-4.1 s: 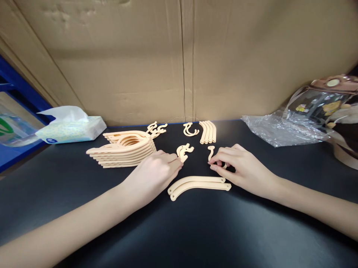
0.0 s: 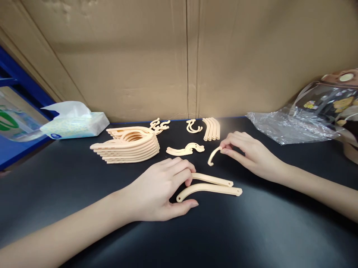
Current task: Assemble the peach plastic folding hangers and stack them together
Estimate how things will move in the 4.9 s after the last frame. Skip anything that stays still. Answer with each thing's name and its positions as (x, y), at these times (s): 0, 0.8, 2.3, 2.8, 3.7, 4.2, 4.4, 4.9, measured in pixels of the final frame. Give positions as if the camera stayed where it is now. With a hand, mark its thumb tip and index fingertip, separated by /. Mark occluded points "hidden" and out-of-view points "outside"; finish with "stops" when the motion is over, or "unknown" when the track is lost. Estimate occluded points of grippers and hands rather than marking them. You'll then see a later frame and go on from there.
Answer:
peach plastic hanger hook: (215, 151) (217, 146) (217, 146) (216, 147) (210, 144) stops
curved peach hanger arm: (208, 188) (210, 196) (162, 178) (182, 168) (184, 164) (189, 168) stops
left hand: (195, 203)/(189, 190) (193, 185)/(193, 183) (176, 151)/(180, 170) (192, 172)/(172, 179) (183, 171)/(184, 170) (190, 174)/(195, 167) (191, 175)/(197, 164) (188, 173)/(200, 162)
right hand: (222, 150)/(222, 153) (218, 158)/(224, 165) (218, 158)/(222, 165) (217, 158)/(220, 164) (207, 155)/(206, 146) (212, 149)/(208, 137) (210, 150)/(204, 135) (209, 151)/(203, 136)

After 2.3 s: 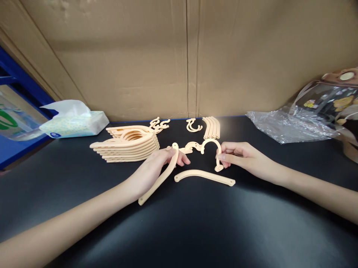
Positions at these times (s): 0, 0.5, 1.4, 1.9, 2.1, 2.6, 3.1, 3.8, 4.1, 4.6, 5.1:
peach plastic hanger hook: (217, 145) (216, 145) (211, 142) stops
curved peach hanger arm: (162, 177) (182, 167) (184, 163) (189, 167) (191, 168) (191, 166) (191, 164) (193, 165) stops
left hand: (176, 150)/(180, 168) (192, 171)/(172, 178) (183, 169)/(184, 168) (190, 173)/(195, 166) (191, 174)/(197, 163) (188, 172)/(199, 160) (189, 168)/(199, 159) (191, 169)/(199, 160) (189, 170)/(198, 161) (190, 171)/(199, 163) (184, 170)/(200, 161)
right hand: (218, 157)/(222, 164) (216, 157)/(220, 163) (207, 153)/(206, 145) (212, 147)/(208, 135) (210, 149)/(204, 134) (209, 150)/(203, 135) (209, 151)/(205, 141) (209, 149)/(207, 137) (209, 148)/(204, 134) (207, 152)/(205, 139) (208, 151)/(206, 138)

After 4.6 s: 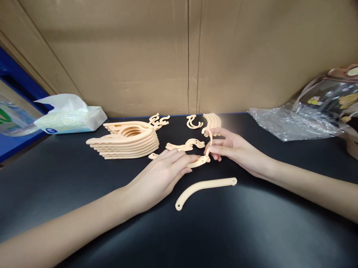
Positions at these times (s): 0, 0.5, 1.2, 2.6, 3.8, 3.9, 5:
peach plastic hanger hook: (211, 138) (213, 138) (214, 138) (214, 138) (194, 128) (192, 129) (191, 139)
curved peach hanger arm: (193, 165) (194, 165) (194, 164) (195, 164) (178, 161) (178, 161) (165, 175)
curved peach hanger arm: (203, 184) (203, 184) (203, 184) (203, 184) (203, 184) (195, 188) (208, 170)
left hand: (190, 169)/(199, 160) (184, 167)/(201, 158) (187, 167)/(199, 159) (189, 167)/(197, 160) (184, 165)/(190, 156) (187, 163)/(190, 156) (188, 153)/(193, 160)
right hand: (208, 149)/(206, 135) (209, 148)/(207, 134) (210, 147)/(208, 131) (209, 148)/(206, 132) (208, 174)/(202, 164) (204, 197)/(197, 183) (204, 173)/(208, 176)

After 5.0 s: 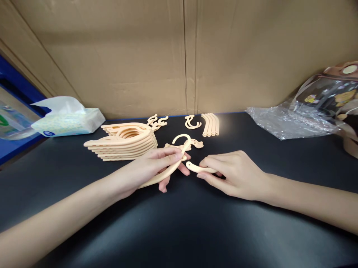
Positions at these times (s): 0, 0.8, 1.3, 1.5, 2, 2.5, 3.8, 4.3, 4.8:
peach plastic hanger hook: (188, 139) (191, 143) (190, 142) (190, 142) (193, 143) (194, 144) (196, 152) (204, 156) (203, 163)
curved peach hanger arm: (162, 176) (160, 185) (159, 187) (159, 186) (162, 185) (164, 187) (167, 188) (155, 188) (157, 187)
curved peach hanger arm: (206, 170) (202, 169) (197, 176) (197, 175) (197, 175) (198, 176) (200, 179) (214, 179) (214, 170)
left hand: (185, 154)/(191, 161) (190, 165)/(195, 164) (189, 169)/(194, 168) (188, 169)/(194, 167) (190, 167)/(196, 169) (189, 167)/(195, 170) (189, 174)/(194, 179) (194, 186)/(185, 189) (197, 185)/(179, 192)
right hand: (201, 173)/(206, 176) (201, 172)/(205, 170) (199, 180)/(203, 176) (198, 179)/(203, 177) (200, 180)/(206, 178) (201, 181)/(204, 178) (202, 189)/(199, 183) (200, 189)/(206, 183) (207, 173)/(208, 172)

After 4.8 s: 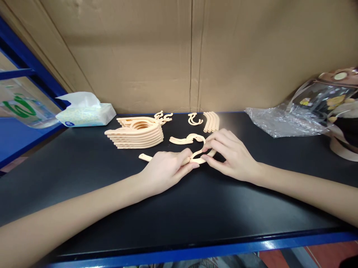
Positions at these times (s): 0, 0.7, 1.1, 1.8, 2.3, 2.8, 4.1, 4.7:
peach plastic hanger hook: (202, 147) (205, 149) (205, 137) (211, 140) (209, 141) (208, 134) (207, 134) (206, 135)
peach hanger connector piece: (188, 139) (188, 139) (188, 139) (189, 138) (185, 146) (188, 145) (187, 148) (185, 151)
curved peach hanger arm: (167, 164) (181, 168) (199, 167) (209, 157) (208, 156) (200, 155) (203, 152) (200, 157)
curved peach hanger arm: (211, 154) (206, 137) (206, 130) (209, 135) (207, 137) (211, 132) (213, 127) (211, 129)
left hand: (197, 164)/(183, 169) (200, 172)/(193, 168) (198, 170)/(194, 168) (197, 164)/(192, 140) (182, 151)/(177, 153) (176, 149)/(181, 146) (190, 152)/(180, 159) (191, 162)/(184, 158)
right hand: (205, 154)/(206, 154) (203, 150)/(205, 152) (217, 143)/(209, 144) (223, 137)/(218, 138) (221, 138)/(217, 142) (204, 156)/(208, 159) (204, 154)/(208, 153) (203, 159)/(200, 152)

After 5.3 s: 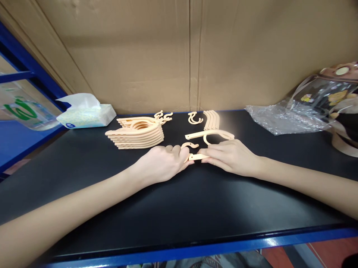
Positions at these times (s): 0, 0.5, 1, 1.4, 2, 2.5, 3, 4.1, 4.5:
curved peach hanger arm: (211, 132) (211, 131) (211, 131) (211, 131) (211, 128) (213, 124) (214, 123) (212, 127) (211, 130)
left hand: (191, 159)/(179, 158) (190, 159)/(180, 160) (189, 159)/(180, 161) (189, 159)/(179, 162) (191, 163)/(179, 165) (191, 155)/(182, 163) (190, 150)/(179, 159) (193, 159)/(183, 155) (192, 160)/(180, 156)
right hand: (205, 160)/(200, 154) (204, 160)/(199, 153) (204, 160)/(199, 154) (203, 160)/(198, 154) (208, 153)/(200, 152) (205, 152)/(199, 147) (206, 151)/(200, 145) (206, 157)/(199, 150) (207, 159)/(199, 153)

